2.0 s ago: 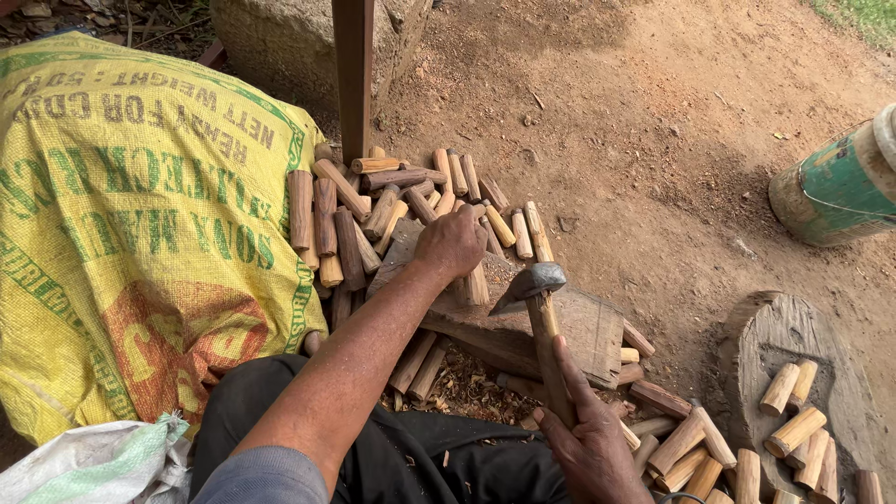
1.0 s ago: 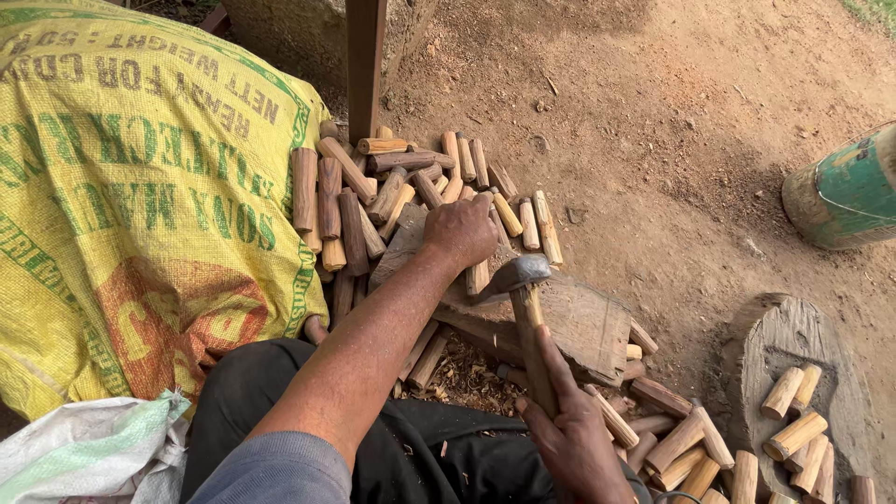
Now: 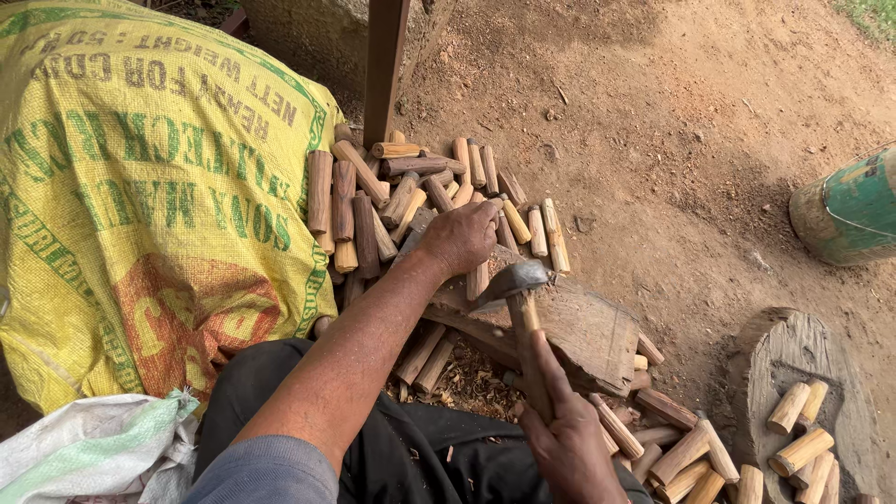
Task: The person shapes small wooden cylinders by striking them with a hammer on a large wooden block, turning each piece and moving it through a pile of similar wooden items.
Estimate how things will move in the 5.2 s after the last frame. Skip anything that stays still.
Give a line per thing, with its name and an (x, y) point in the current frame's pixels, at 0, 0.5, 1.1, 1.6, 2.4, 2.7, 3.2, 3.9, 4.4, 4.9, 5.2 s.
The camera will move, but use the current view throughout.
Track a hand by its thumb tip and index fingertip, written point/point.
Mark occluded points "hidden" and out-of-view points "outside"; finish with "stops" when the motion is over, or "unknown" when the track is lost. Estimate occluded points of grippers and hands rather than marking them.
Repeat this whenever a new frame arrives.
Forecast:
adze-style hammer with wooden handle: (526, 322) (546, 311) (546, 330) (610, 355) (611, 366) (609, 354) (592, 338) (803, 366) (815, 346) (553, 327) (588, 322)
brown wooden cylinder: (477, 276) (474, 272) (474, 276) (498, 332) (482, 377) stops
reddish-brown wooden cylinder: (420, 353) (420, 353) (420, 353) (433, 359) (451, 367) (489, 361) (505, 257) (503, 277) stops
left hand: (490, 229)/(496, 199) (485, 229)/(489, 221) (486, 227)/(485, 220) (488, 332)/(463, 330) (438, 376)/(447, 349) (494, 349)/(500, 339) (532, 221)/(510, 211) (511, 238)/(505, 206) (513, 239)/(500, 211) (511, 244)/(501, 202) (501, 239)/(493, 207)
right hand: (526, 414)/(547, 336) (537, 407)/(567, 330) (537, 413)/(564, 336) (582, 407)/(626, 344) (586, 412)/(630, 348) (581, 413)/(628, 347) (569, 423)/(609, 351) (632, 441)/(711, 380) (645, 451)/(724, 395) (545, 409)/(570, 342) (575, 418)/(614, 349)

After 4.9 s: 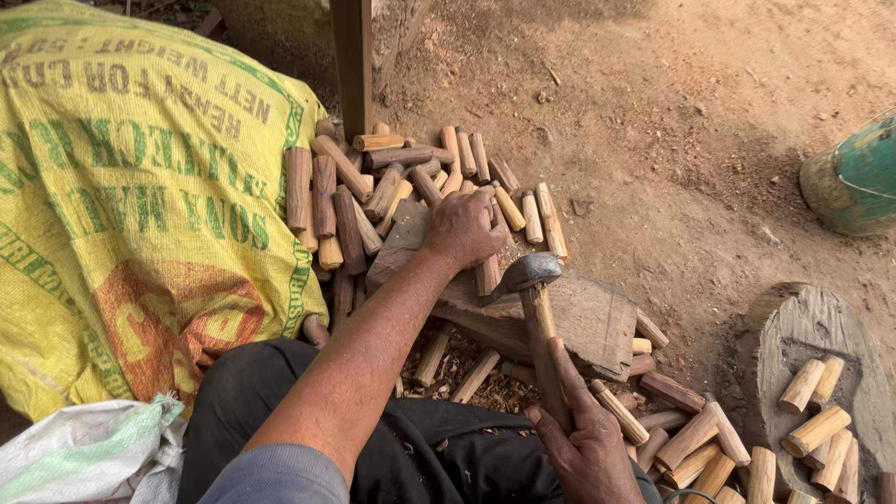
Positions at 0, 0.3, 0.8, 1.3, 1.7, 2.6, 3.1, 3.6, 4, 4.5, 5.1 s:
adze-style hammer with wooden handle: (539, 319) (573, 313) (557, 306) (639, 317) (764, 325) (580, 322) (672, 322) (647, 305) (722, 312) (786, 313) (641, 310)
left hand: (496, 234)/(484, 192) (486, 230)/(476, 197) (500, 232)/(484, 208) (505, 239)/(499, 216) (506, 233)/(499, 211) (505, 235)/(502, 215) (489, 227)/(492, 214) (490, 223)/(492, 210) (490, 227)/(491, 209) (484, 220)/(490, 210) (484, 220)/(490, 212)
right hand: (533, 406)/(557, 335) (563, 415)/(600, 340) (546, 401)/(577, 322) (601, 425)/(662, 368) (619, 429)/(698, 370) (568, 402)/(599, 329) (610, 424)/(704, 376) (600, 413)/(679, 348) (633, 439)/(722, 379) (622, 425)/(724, 369) (584, 420)/(650, 353)

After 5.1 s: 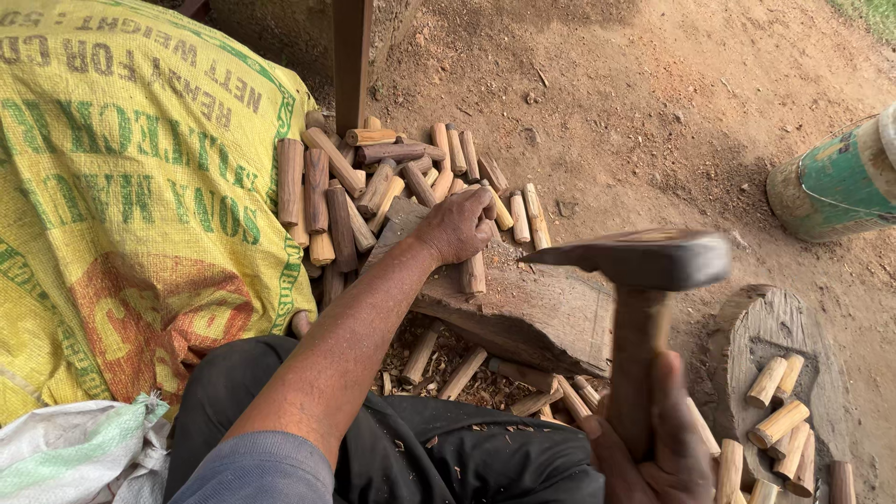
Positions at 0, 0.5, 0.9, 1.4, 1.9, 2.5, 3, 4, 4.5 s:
adze-style hammer with wooden handle: (643, 315) (551, 323) (684, 327) (658, 312) (518, 325) (776, 311) (728, 294) (599, 319) (632, 301)
left hand: (479, 222)/(485, 214) (501, 206)/(486, 199) (482, 212)/(484, 197) (480, 210)/(480, 197) (481, 219)/(481, 197) (470, 218)/(476, 212) (471, 222)/(480, 217) stops
right hand: (585, 422)/(652, 357) (543, 409)/(568, 338) (585, 423)/(672, 369) (569, 418)/(631, 351) (510, 405)/(541, 337) (605, 422)/(683, 355) (624, 423)/(738, 363) (580, 421)/(633, 360) (585, 411)/(661, 342)

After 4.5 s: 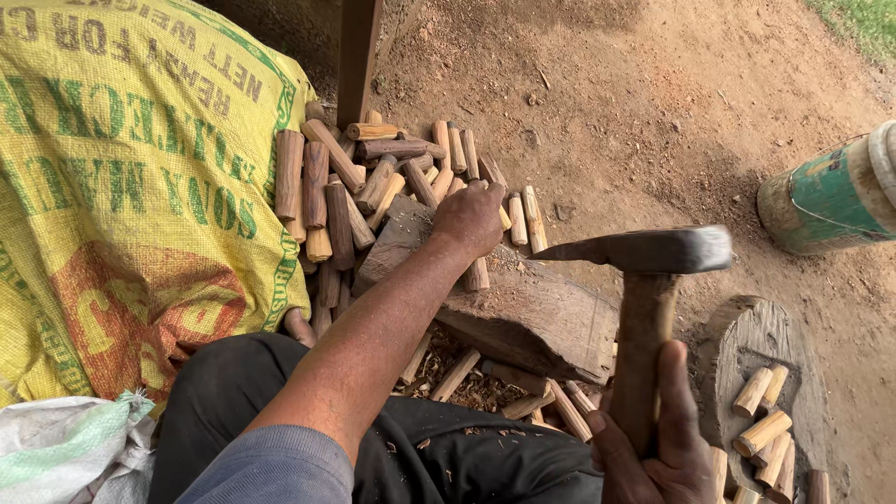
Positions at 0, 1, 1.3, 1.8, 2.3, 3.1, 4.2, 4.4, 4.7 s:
adze-style hammer with wooden handle: (648, 308) (735, 337) (604, 306) (590, 302) (572, 308) (521, 311) (567, 323) (570, 313) (513, 315)
reddish-brown wooden cylinder: (475, 266) (470, 258) (470, 258) (466, 250) (459, 246) (459, 252) (469, 256) (463, 259) (462, 262)
left hand: (485, 218)/(492, 200) (496, 194)/(487, 179) (496, 193)/(486, 177) (492, 207)/(490, 181) (482, 207)/(481, 185) (484, 209)/(484, 193) (484, 224)/(500, 223) (478, 231)/(492, 223) (480, 229)/(489, 222)
right hand: (596, 418)/(677, 351) (593, 426)/(677, 364) (572, 418)/(633, 347) (565, 410)/(611, 338) (553, 406)/(597, 341) (513, 404)/(541, 321) (555, 408)/(582, 325) (556, 417)/(592, 336) (513, 408)/(528, 331)

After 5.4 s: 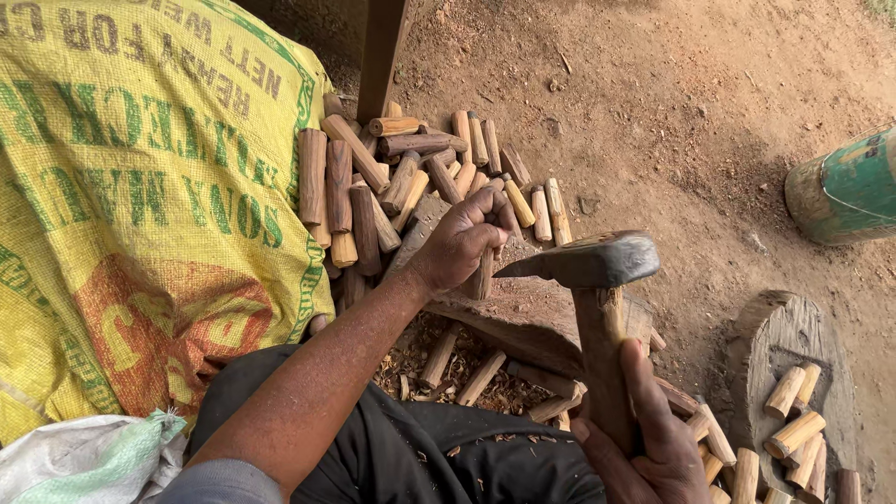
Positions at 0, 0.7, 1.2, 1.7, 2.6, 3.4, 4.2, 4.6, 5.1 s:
adze-style hammer with wooden handle: (599, 315) (548, 320) (587, 306) (585, 313) (591, 341) (642, 385) (694, 433) (681, 403) (671, 414)
reddish-brown wooden cylinder: (480, 267) (476, 265) (472, 268) (467, 272) (481, 259) (455, 341) (376, 339) stops
wooden cylinder with metal ferrule: (542, 379) (542, 379) (542, 379) (542, 379) (542, 379) (542, 379) hidden hidden (500, 368)
left hand: (496, 237)/(504, 232) (492, 228)/(500, 223) (495, 226)/(497, 215) (497, 213)/(492, 210) (498, 237)/(489, 212) (469, 366)/(457, 331) (521, 376)/(521, 364) (559, 397)/(553, 375) (516, 397)/(498, 362)
right hand: (575, 428)/(620, 348) (538, 413)/(572, 342) (579, 418)/(614, 344) (578, 423)/(617, 350) (561, 416)/(599, 347) (578, 419)/(624, 345) (592, 419)/(646, 345) (584, 412)/(629, 337) (582, 417)/(632, 340)

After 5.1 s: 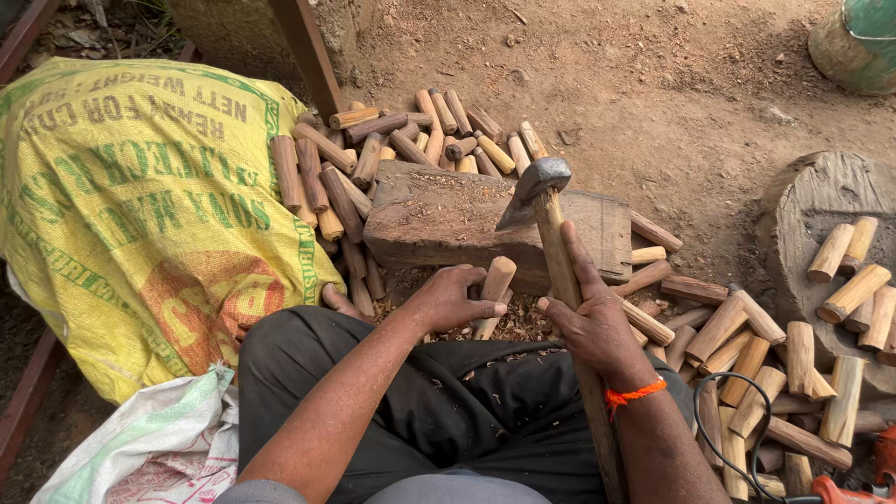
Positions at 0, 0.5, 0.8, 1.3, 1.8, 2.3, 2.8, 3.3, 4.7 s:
adze-style hammer with wooden handle: (559, 255) (589, 259) (618, 291) (635, 289) (635, 289) (635, 289) (635, 289) (635, 289) (646, 267)
wooden cylinder with metal ferrule: (493, 294) (445, 286) stops
pale wooden cylinder: hidden hidden hidden hidden hidden hidden (754, 372) (564, 299) (406, 198)
black drill power cord: (703, 434) (703, 434) (703, 434) (714, 404) (782, 466) (691, 415) (691, 415) (691, 415) hidden
left hand: (502, 312)/(489, 289) (472, 345)/(478, 327) (437, 336)/(434, 324) (471, 342)/(469, 326) (466, 347)/(463, 332) (455, 348)/(451, 335) (477, 346)/(476, 329) (530, 294)/(535, 282) (396, 144)/(409, 167)
right hand: (541, 303)/(569, 222) (562, 288)/(609, 220) (606, 322)/(642, 274) (715, 381)/(741, 357) outside/(768, 499) (730, 367)/(801, 351) (749, 390)/(791, 366) (591, 330)/(601, 293) (619, 322)/(672, 260)

